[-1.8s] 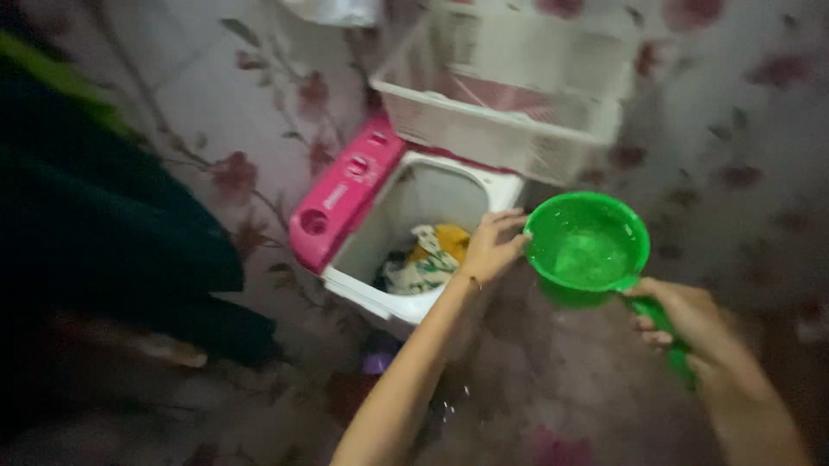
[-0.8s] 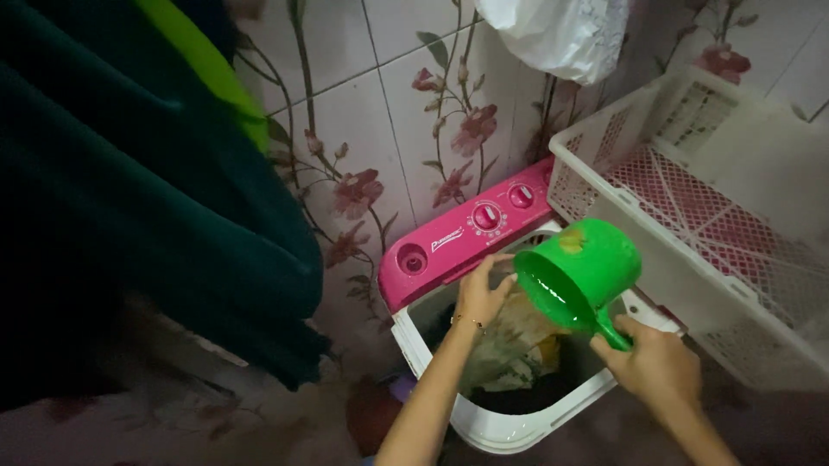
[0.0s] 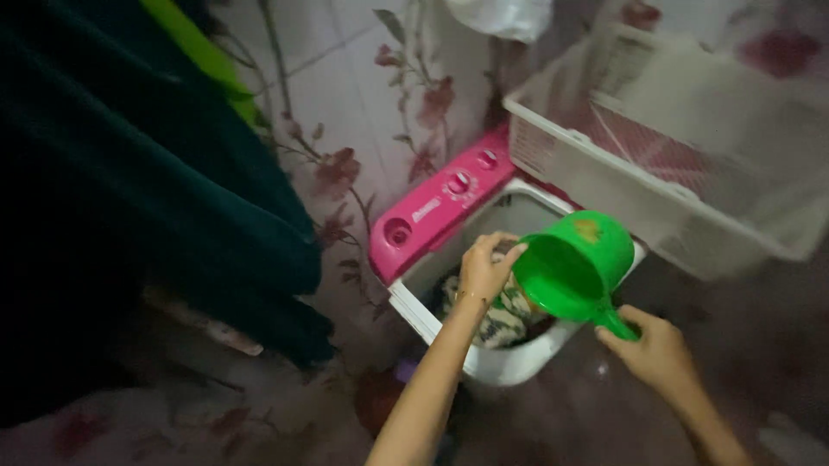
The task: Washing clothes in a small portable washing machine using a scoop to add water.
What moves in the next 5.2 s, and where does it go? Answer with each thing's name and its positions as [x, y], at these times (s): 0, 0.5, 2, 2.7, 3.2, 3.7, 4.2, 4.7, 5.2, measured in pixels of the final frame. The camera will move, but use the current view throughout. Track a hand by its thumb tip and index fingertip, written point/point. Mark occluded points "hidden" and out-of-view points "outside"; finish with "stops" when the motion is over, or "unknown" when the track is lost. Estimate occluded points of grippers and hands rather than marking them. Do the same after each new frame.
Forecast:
green plastic water scoop: [574, 268] outside hidden hidden outside [615, 326] [476, 235] [452, 240] [431, 242]
left hand: [522, 249]/[513, 239] outside unknown
right hand: [601, 333]/[618, 318] outside outside unknown

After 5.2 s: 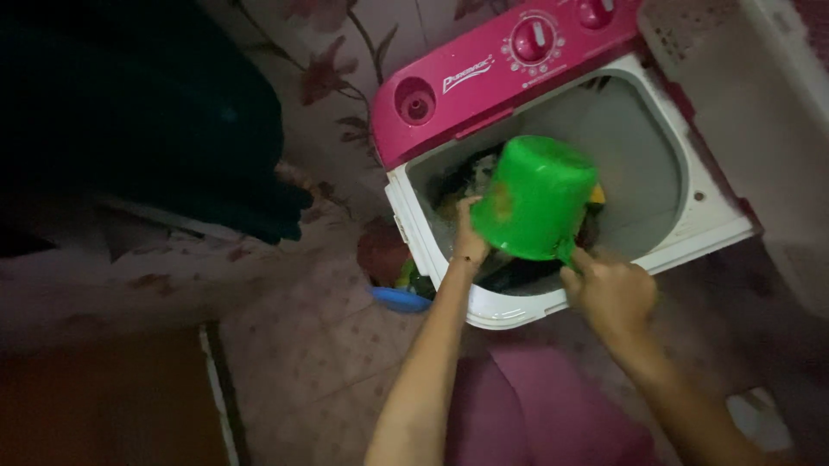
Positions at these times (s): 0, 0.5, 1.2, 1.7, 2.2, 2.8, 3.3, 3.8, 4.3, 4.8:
green plastic water scoop: [534, 201] [574, 230] outside outside outside outside outside outside outside [805, 314]
left hand: [492, 219]/[481, 199] [526, 215]/[521, 197] outside outside outside outside outside outside outside [722, 267]/[730, 235]
right hand: [563, 275]/[575, 258] [590, 302]/[603, 293] outside outside outside outside outside outside outside outside/[817, 383]

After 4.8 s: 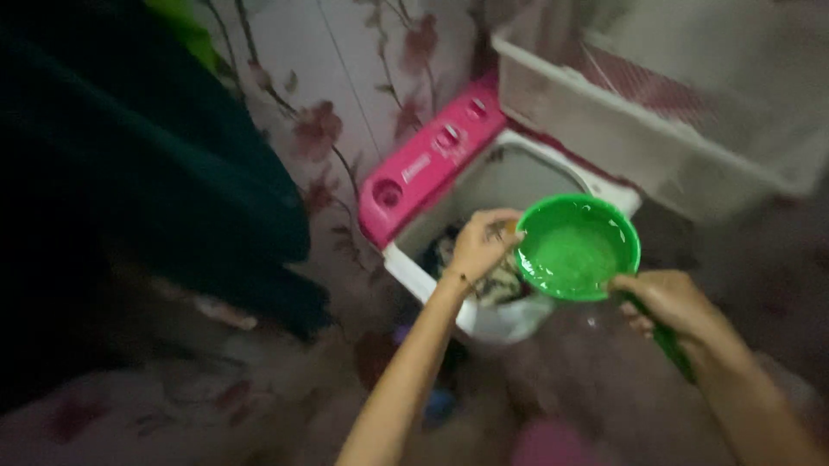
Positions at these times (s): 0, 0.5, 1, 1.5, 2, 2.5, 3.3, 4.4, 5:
green plastic water scoop: [576, 250] [512, 180] [466, 187] [450, 232] [448, 231] [445, 235] [443, 241] [522, 189] [519, 189]
pink washer timer knob: [447, 137] [447, 137] [447, 137] [447, 137] [443, 118] [442, 120] [446, 110] stops
left hand: [518, 237]/[516, 217] [468, 203]/[460, 195] [430, 215]/[428, 201] [418, 225]/[414, 232] [416, 226]/[411, 232] [414, 228]/[410, 235] [412, 231]/[407, 239] [419, 237]/[416, 252] [417, 235]/[414, 248]
right hand: [613, 282]/[612, 295] [538, 212]/[554, 198] [497, 226]/[504, 203] [453, 121]/[468, 130] [437, 109]/[453, 117] [446, 114]/[451, 130] [491, 253]/[489, 258] [541, 233]/[548, 231] [540, 232]/[549, 229]

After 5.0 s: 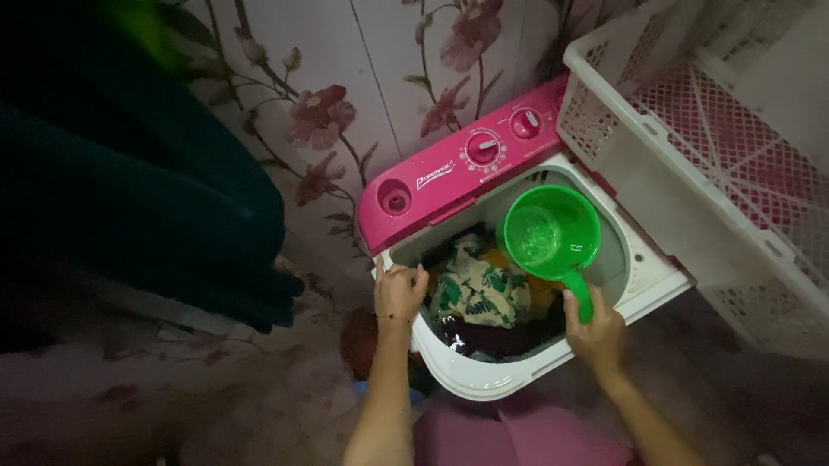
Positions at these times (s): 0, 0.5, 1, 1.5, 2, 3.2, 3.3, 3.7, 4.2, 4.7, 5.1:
green plastic water scoop: [551, 234] [550, 235] [546, 235] [545, 236] [546, 231] [557, 229] [561, 227] [555, 235] [555, 246] [715, 345] outside
left hand: [422, 266]/[417, 278] [421, 266]/[417, 278] [421, 264]/[415, 280] [423, 263]/[418, 276] [423, 265]/[417, 275] [457, 275]/[446, 289] [458, 274]/[448, 286] [456, 263]/[451, 274] [488, 250]/[490, 252] [617, 306]/[629, 297] outside
right hand: [567, 292]/[578, 289] [567, 293]/[577, 295] [563, 292]/[576, 292] [564, 292]/[580, 298] [563, 288]/[578, 293] [571, 282]/[588, 287] [571, 283]/[588, 288] [553, 288]/[561, 288] [559, 310]/[559, 309] [678, 422]/[673, 412] outside

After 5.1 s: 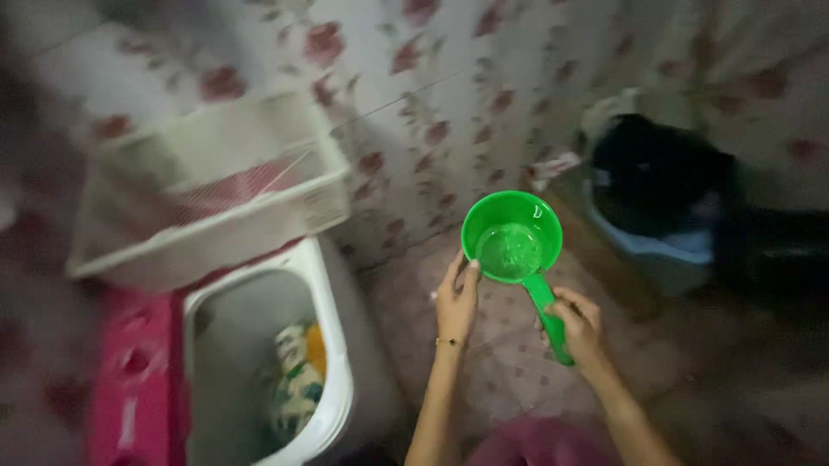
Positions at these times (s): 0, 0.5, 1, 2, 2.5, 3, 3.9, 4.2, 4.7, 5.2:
green plastic water scoop: [512, 238] outside outside outside hidden hidden hidden hidden hidden hidden
white detergent jug with blue label: hidden outside outside outside outside outside [715, 180] [566, 217] [378, 430] outside
small white jug cap: hidden hidden outside outside outside outside [751, 146] [588, 173] [359, 397] outside
left hand: [473, 265]/[467, 249] [778, 301]/[768, 273] outside outside outside outside [705, 179]/[697, 172] [556, 218]/[550, 214] [359, 449]/[351, 460] outside
right hand: [552, 306]/[541, 300] outside outside outside outside outside [731, 162]/[734, 145] [568, 196]/[564, 177] [346, 409]/[337, 374] outside

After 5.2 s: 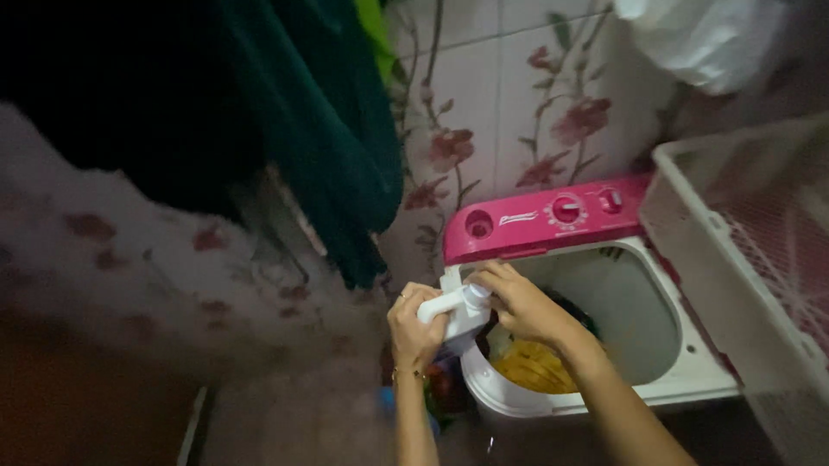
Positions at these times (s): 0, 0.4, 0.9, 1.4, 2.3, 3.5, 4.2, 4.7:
white detergent jug with blue label: [453, 318] [449, 316] [442, 306] [440, 306] [449, 306] [448, 311] [458, 307] [454, 307]
small white jug cap: [478, 293] [475, 285] [486, 285] [504, 279] [504, 306] [508, 313] [544, 290] [550, 262]
left hand: [441, 304]/[439, 299] [440, 302]/[437, 299] [454, 292]/[453, 285] [453, 294]/[455, 287] [468, 302]/[469, 292] [471, 305]/[470, 295] [464, 301]/[463, 297] [464, 301]/[465, 295]
right hand: [487, 304]/[469, 284] [469, 300]/[465, 286] [483, 300]/[479, 286] [504, 302]/[504, 279] [507, 327]/[516, 304] [505, 336]/[512, 312] [549, 313]/[541, 288] [566, 288]/[547, 262]

